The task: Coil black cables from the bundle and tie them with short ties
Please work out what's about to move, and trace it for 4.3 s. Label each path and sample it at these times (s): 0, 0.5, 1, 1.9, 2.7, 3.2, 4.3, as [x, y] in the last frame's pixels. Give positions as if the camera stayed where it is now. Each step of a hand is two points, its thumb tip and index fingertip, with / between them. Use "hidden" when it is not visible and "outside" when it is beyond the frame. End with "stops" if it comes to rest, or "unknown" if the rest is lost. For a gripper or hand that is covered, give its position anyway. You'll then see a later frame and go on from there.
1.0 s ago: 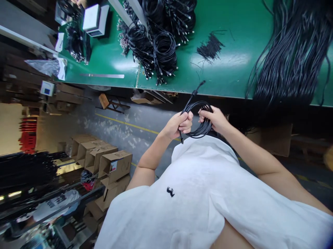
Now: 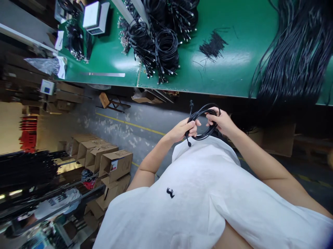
black cable: [203, 121] [215, 131] [220, 127] [201, 130] [203, 125] [166, 120] [179, 124]
left hand: [197, 120]/[199, 125] [213, 134]/[218, 130] [230, 129]/[236, 128] [203, 122]/[208, 127] [205, 125]/[207, 132] [158, 107]/[161, 100] [183, 115]/[188, 116]
right hand: [205, 117]/[207, 115] [222, 123]/[215, 125] [238, 127]/[236, 114] [210, 116]/[210, 118] [215, 112]/[212, 115] [228, 134]/[231, 138] [221, 142]/[222, 146]

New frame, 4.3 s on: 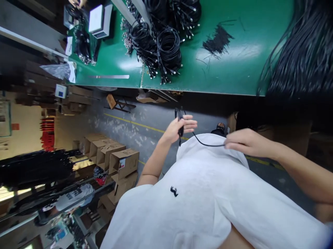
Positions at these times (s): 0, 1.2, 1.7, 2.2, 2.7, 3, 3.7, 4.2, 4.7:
black cable: [182, 126] [208, 129] [166, 118] [204, 131] [179, 121] [200, 126] [199, 134] [177, 127] [176, 133]
left hand: [186, 117]/[191, 117] [206, 138]/[209, 144] [163, 109]/[170, 106] [199, 132]/[205, 139] [184, 118]/[188, 115] [205, 135]/[209, 133] [201, 145]/[204, 146] [179, 135]/[183, 132] [168, 132]/[173, 141]
right hand: [225, 144]/[226, 148] [218, 121]/[221, 124] [242, 133]/[245, 134] [245, 102]/[244, 103] [229, 134]/[227, 135] [215, 127]/[211, 132] [195, 125]/[192, 124] unknown

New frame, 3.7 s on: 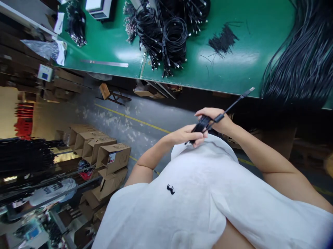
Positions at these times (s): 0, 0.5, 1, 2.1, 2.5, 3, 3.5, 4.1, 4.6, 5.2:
black cable: [202, 126] [180, 118] [176, 126] [197, 88] [202, 81] [199, 69] [212, 58] [192, 65] [187, 79] [186, 70]
short black tie: hidden hidden hidden hidden hidden [229, 37] [216, 49] [193, 68] [185, 68] [185, 58]
left hand: [205, 135]/[206, 138] [182, 126]/[184, 124] [169, 123]/[173, 133] [197, 81]/[197, 92] [202, 80]/[202, 88] [199, 68]/[202, 77] [210, 51]/[209, 65] [192, 68]/[194, 67] [192, 65]/[189, 72] [184, 64]/[186, 55]

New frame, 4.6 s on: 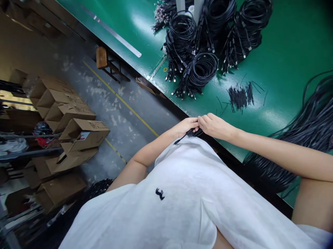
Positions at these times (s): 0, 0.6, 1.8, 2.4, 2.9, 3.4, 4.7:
black cable: [195, 131] [198, 118] [207, 105] [208, 113] [215, 113] [230, 81] [196, 66]
short black tie: [198, 120] [202, 107] [209, 103] [208, 116] hidden hidden hidden
left hand: [205, 124]/[199, 125] [199, 113]/[204, 102] [209, 118]/[213, 110] [207, 120]/[211, 115] [198, 106]/[205, 110] [220, 73]/[220, 75] [192, 66]/[193, 66]
right hand: [202, 124]/[203, 124] [205, 109]/[207, 110] [211, 109]/[211, 110] [209, 117]/[208, 123] [231, 110]/[231, 104] [242, 84]/[237, 86] [210, 140]/[207, 139]

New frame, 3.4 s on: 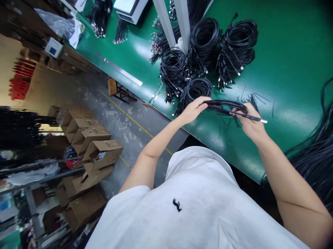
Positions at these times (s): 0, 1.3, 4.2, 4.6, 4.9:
black cable: [225, 108] [191, 90] hidden hidden hidden
black cable: hidden hidden [163, 206] [152, 217] [148, 194]
left hand: [211, 104]/[213, 102] [187, 92]/[188, 91] [165, 206]/[163, 214] [150, 210]/[147, 220] [140, 201]/[144, 201]
right hand: [237, 110]/[234, 111] [218, 159]/[215, 157] unknown

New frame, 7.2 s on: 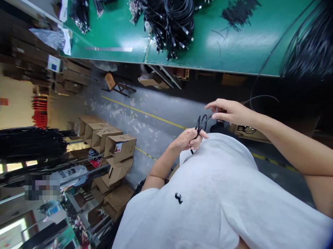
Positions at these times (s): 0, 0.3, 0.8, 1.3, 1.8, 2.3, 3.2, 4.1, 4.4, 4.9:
black cable: [201, 125] [205, 130] [184, 122] [209, 127] [201, 130] [181, 121] [186, 116] [175, 118] [196, 115] [201, 123]
left hand: [199, 129]/[206, 138] [193, 121]/[198, 130] [182, 115]/[188, 113] [211, 126]/[215, 132] [196, 123]/[200, 129] [172, 115]/[175, 108] [196, 116]/[200, 118] [166, 107]/[168, 99] [206, 120]/[209, 120] [187, 113]/[194, 114]
right hand: [211, 119]/[204, 114] [210, 116]/[204, 120] [222, 134]/[223, 136] [220, 119]/[220, 122] [222, 110]/[218, 112] [263, 123]/[259, 127] [214, 124]/[213, 127] [262, 121]/[258, 122] [227, 126]/[220, 128] [246, 106]/[240, 109]

